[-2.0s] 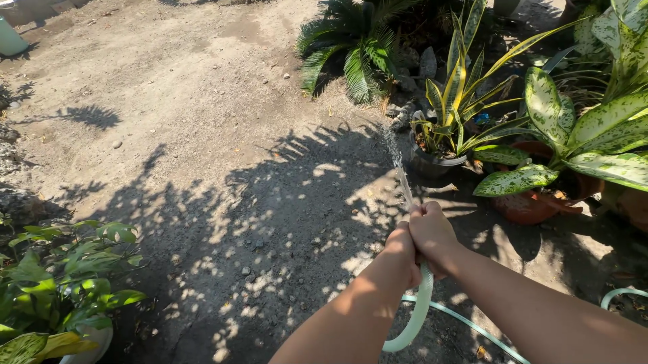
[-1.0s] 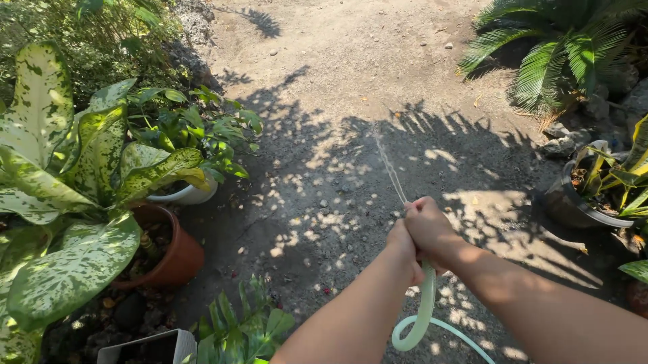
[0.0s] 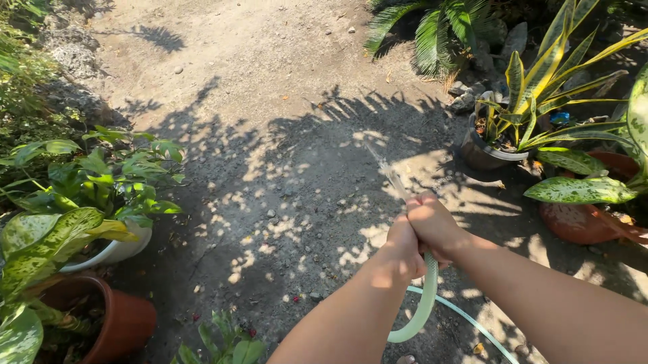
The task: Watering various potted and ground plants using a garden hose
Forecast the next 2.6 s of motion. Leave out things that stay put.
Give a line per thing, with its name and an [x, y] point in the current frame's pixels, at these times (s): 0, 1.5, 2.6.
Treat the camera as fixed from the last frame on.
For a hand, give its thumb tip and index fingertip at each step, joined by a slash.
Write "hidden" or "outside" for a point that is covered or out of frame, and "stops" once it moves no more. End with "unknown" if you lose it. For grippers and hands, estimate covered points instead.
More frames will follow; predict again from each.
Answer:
light green garden hose: [428, 293] [371, 282] [366, 306]
left hand: [407, 222]/[421, 230] [325, 222]/[337, 225] [324, 241]/[342, 244]
right hand: [412, 201]/[409, 209] [304, 217]/[313, 217] [299, 236]/[312, 237]

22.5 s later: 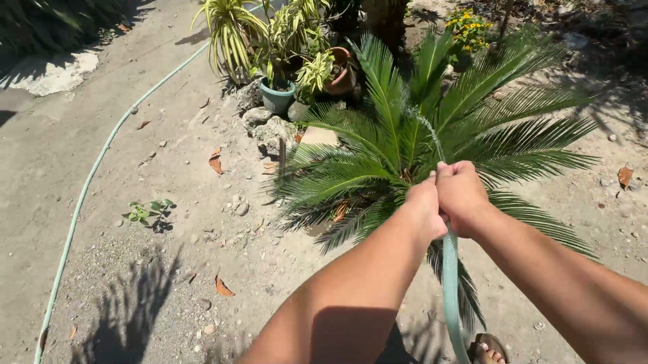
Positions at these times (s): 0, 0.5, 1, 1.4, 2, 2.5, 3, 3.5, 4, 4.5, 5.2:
light green garden hose: [450, 278] [384, 256] [341, 199] [305, 190] [206, 196] [91, 222] [45, 176] [16, 137] outside outside [47, 27]
left hand: [453, 164]/[461, 184] [402, 139]/[411, 158] [364, 111]/[369, 129] [344, 117]/[346, 134] [255, 149]/[257, 169] [146, 196]/[147, 216] [75, 143]/[77, 163] [19, 104]/[29, 124] outside outside/[1, 44] outside/[59, 6]
right hand: [442, 166]/[439, 179] [409, 135]/[410, 148] [358, 103]/[359, 116] [334, 116]/[334, 127] [245, 137]/[247, 147] [120, 185]/[129, 193] [70, 144]/[82, 152] [23, 111]/[35, 119] outside/[4, 94] [2, 35]/[12, 43] outside/[59, 2]

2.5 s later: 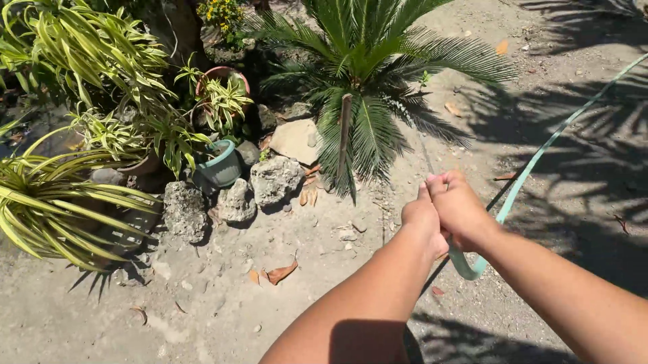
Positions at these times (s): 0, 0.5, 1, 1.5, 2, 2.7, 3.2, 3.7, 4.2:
light green garden hose: [461, 265] outside outside outside outside outside outside outside outside
left hand: [430, 177]/[446, 192] [350, 271]/[376, 284] outside outside outside outside outside outside outside
right hand: [438, 175]/[434, 186] [361, 264]/[362, 267] outside outside outside outside outside outside outside

